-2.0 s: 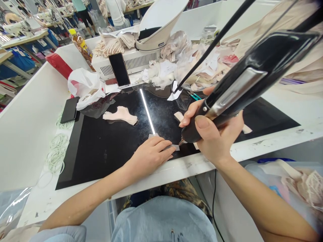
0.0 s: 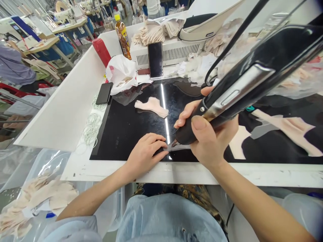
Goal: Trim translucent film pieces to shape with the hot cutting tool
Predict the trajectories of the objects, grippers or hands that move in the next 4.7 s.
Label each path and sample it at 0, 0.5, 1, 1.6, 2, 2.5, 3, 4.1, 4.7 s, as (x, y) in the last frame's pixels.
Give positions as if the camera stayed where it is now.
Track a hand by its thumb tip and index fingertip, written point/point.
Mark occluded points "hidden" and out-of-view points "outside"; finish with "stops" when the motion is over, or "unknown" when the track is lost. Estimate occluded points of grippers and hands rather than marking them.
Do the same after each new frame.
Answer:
black hot cutting tool: (242, 87) (230, 92) (225, 100) (221, 99) (214, 102) (228, 107) (223, 109) (264, 66) (253, 84)
translucent film piece: (173, 147) (171, 147) (171, 149) (169, 150) (168, 151) (168, 151) (168, 152) (184, 143) (185, 144)
left hand: (167, 151)/(167, 148) (167, 151)/(164, 150) (165, 153)/(167, 149) (162, 159)/(168, 153) (162, 159)/(168, 153) (161, 159)/(167, 153) (161, 159)/(167, 151) (171, 149)/(178, 138) (178, 160)/(188, 133)
right hand: (188, 119)/(205, 106) (182, 120)/(199, 104) (178, 126)/(195, 110) (176, 126)/(192, 111) (175, 126)/(187, 105) (180, 135)/(193, 107) (178, 135)/(190, 109) (197, 106)/(226, 82) (198, 114)/(218, 90)

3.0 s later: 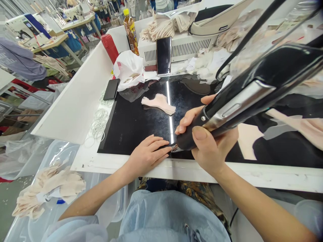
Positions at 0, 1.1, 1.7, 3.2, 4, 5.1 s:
black hot cutting tool: (242, 103) (293, 55) (278, 76) (291, 67) (295, 83) (285, 103)
translucent film piece: (174, 149) (192, 140) (192, 142) (197, 140) (195, 142) (186, 148)
left hand: (167, 155)/(173, 148) (177, 146)/(185, 135) (184, 157)/(195, 130) (189, 160)/(194, 131) (190, 163)/(196, 130) (189, 162)/(195, 133)
right hand: (190, 130)/(204, 103) (211, 101)/(245, 74) (211, 109)/(236, 84) (222, 98)/(246, 77) (219, 110)/(242, 86) (214, 130)/(231, 104)

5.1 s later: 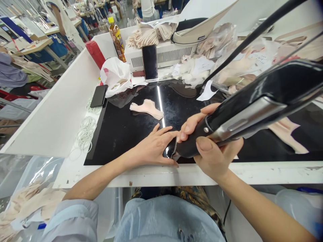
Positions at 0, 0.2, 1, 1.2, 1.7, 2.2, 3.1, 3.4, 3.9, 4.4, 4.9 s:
black hot cutting tool: (247, 113) (287, 91) (277, 77) (264, 81) (257, 83) (261, 92) (293, 114) (285, 117) (317, 92) (283, 73) (252, 82)
translucent film piece: (175, 153) (180, 142) (178, 143) (177, 143) (177, 144) (176, 144) (177, 143) (177, 144) (184, 137) (184, 137) (185, 140)
left hand: (179, 167)/(183, 137) (175, 158)/(175, 143) (184, 154)/(185, 134) (185, 159)/(185, 134) (182, 160)/(184, 134) (181, 160)/(185, 136) (180, 161)/(186, 137) (180, 160)/(186, 137) (178, 145)/(181, 145) (176, 136)/(182, 137) (178, 145)/(184, 143)
right hand: (193, 138)/(206, 113) (214, 123)/(233, 97) (216, 106)/(236, 89) (210, 106)/(230, 89) (208, 107)/(228, 89) (207, 116)/(224, 99) (217, 140)/(232, 111) (215, 139)/(230, 114) (236, 119)/(263, 101) (220, 101)/(247, 87) (202, 107)/(225, 92)

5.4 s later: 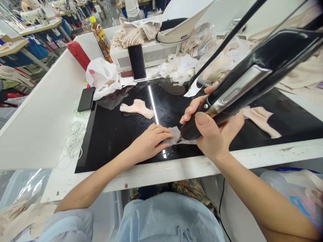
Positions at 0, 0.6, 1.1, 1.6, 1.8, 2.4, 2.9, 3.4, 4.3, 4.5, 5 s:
black hot cutting tool: (240, 87) (249, 84) (255, 87) (256, 90) (257, 88) (239, 95) (247, 88) (251, 93) (242, 93) (250, 98) (230, 101)
translucent film piece: (175, 136) (173, 139) (174, 139) (175, 140) (174, 141) (171, 142) (172, 143) (174, 139) (174, 140) (173, 141) (170, 146)
left hand: (170, 144)/(176, 139) (168, 146)/(178, 141) (169, 151)/(179, 141) (169, 154)/(179, 141) (169, 157)/(178, 141) (167, 146)/(177, 139) (166, 153)/(177, 143) (167, 154)/(178, 144) stops
right hand: (192, 116)/(209, 92) (198, 115)/(212, 91) (199, 120)/(214, 95) (201, 119)/(217, 96) (201, 120)/(217, 96) (189, 125)/(206, 100) (192, 122)/(209, 97) (194, 126)/(213, 102) (191, 122)/(210, 101) (193, 129)/(211, 107) (182, 129)/(199, 107)

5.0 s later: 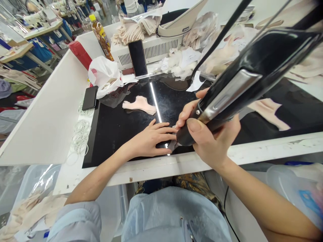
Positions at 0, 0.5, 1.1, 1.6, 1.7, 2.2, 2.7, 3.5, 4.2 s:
black hot cutting tool: (234, 92) (229, 100) (296, 72) (298, 75) (291, 75) (267, 60) (265, 30) stops
translucent film piece: (173, 141) (170, 144) (184, 135) (178, 137) (176, 137) (179, 137) (179, 135) (179, 139) (178, 140)
left hand: (170, 152)/(180, 141) (171, 154)/(178, 141) (180, 155)/(189, 143) (169, 133)/(173, 131) (167, 132)/(166, 133) (171, 148)/(167, 145) (171, 141)/(171, 148) (173, 148)/(170, 155) (173, 147)/(172, 153)
right hand: (184, 121)/(201, 99) (179, 128)/(193, 105) (223, 105)/(250, 81) (223, 106)/(251, 80) (220, 105)/(249, 78) (247, 103)/(322, 64) (179, 153)/(175, 154) (176, 148)/(177, 154) (178, 150)/(178, 154)

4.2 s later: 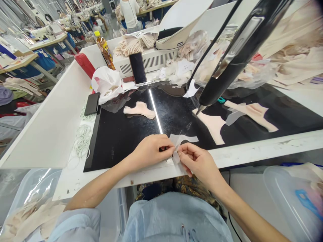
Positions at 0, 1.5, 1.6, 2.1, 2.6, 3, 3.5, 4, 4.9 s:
left hand: (173, 149)/(171, 155) (172, 148)/(167, 153) (172, 148)/(168, 154) (171, 147)/(166, 153) (170, 148)/(165, 152) (171, 148)/(165, 152) (178, 152)/(181, 151) (177, 154)/(180, 155) (177, 153)/(179, 147)
right hand: (177, 152)/(178, 156) (176, 161)/(173, 156) (175, 159)/(173, 157) (176, 157)/(174, 161) (177, 157)/(174, 161) (176, 157)/(175, 162) (181, 153)/(178, 157) stops

